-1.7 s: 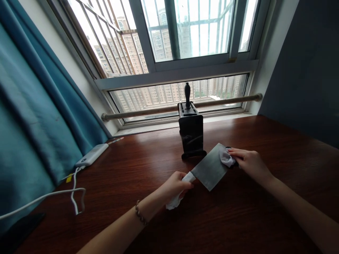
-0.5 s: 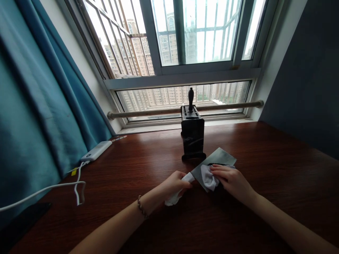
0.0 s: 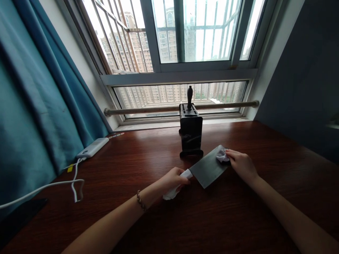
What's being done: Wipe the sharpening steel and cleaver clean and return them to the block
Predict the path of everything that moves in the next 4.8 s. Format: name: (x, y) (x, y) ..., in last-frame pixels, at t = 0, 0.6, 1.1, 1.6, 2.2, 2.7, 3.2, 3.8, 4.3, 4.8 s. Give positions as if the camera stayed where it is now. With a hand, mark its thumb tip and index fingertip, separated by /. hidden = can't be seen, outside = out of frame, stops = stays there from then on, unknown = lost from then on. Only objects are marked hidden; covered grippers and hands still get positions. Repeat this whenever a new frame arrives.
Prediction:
cleaver with white-wrapped handle: (201, 171) (204, 168) (203, 175) (207, 170) (203, 178) (202, 179) (206, 173) (202, 173) (200, 159) (192, 156)
white and black cloth: (222, 156) (202, 181) (222, 155) (203, 185) (220, 156) (206, 177) (203, 182) (218, 183) (243, 148) (240, 161)
left hand: (191, 184)/(189, 182) (190, 184)/(188, 184) (191, 185)/(189, 184) (187, 186)/(187, 186) (190, 187)/(189, 185) (189, 188)/(188, 187) (192, 186)/(187, 186) (191, 184)/(188, 184) (184, 171)/(180, 171) (172, 155)/(172, 155)
right hand: (229, 155)/(223, 153) (206, 183)/(199, 175) (229, 155)/(224, 153) (204, 184)/(195, 176) (224, 156)/(221, 152) (204, 182)/(198, 168) (202, 188)/(192, 181) (220, 185)/(213, 193) (244, 146)/(240, 142) (236, 151)/(230, 149)

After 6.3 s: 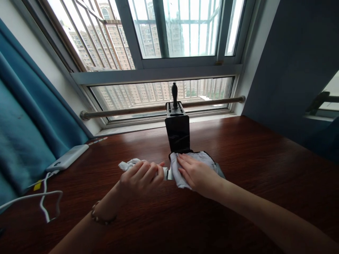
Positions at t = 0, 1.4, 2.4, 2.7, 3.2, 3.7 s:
cleaver with white-wrapped handle: (172, 173) (170, 146) (67, 100) (106, 68) (139, 67) (144, 74)
white and black cloth: (194, 168) (207, 155) (210, 149) (210, 152) stops
left hand: (160, 164)/(160, 169) (150, 153)/(147, 142) outside (86, 51)/(76, 59) (138, 52)/(133, 60) (145, 59)/(138, 67)
right hand: (179, 169)/(176, 157) (207, 137)/(208, 143) (209, 138)/(209, 142) (209, 142)/(208, 143) stops

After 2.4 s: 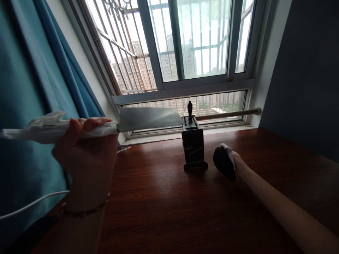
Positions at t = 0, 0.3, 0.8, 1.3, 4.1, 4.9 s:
cleaver with white-wrapped handle: (124, 121) (145, 97) (165, 94) (168, 98) (186, 110) (196, 110)
white and black cloth: (225, 162) (225, 165) (224, 166) (224, 166) (228, 216) (230, 218)
black knife block: (193, 144) (193, 144) (193, 144) (193, 144) (193, 144) (205, 144)
left hand: (81, 119)/(79, 131) (136, 89)/(131, 95) (166, 84)/(163, 91) (170, 88)/(165, 95) (201, 204)/(204, 188) (220, 175)/(198, 158)
right hand: (223, 150)/(224, 154) (223, 154)/(223, 155) (222, 154)/(221, 156) (223, 154)/(221, 156) (223, 203)/(219, 198) (219, 167)/(215, 164)

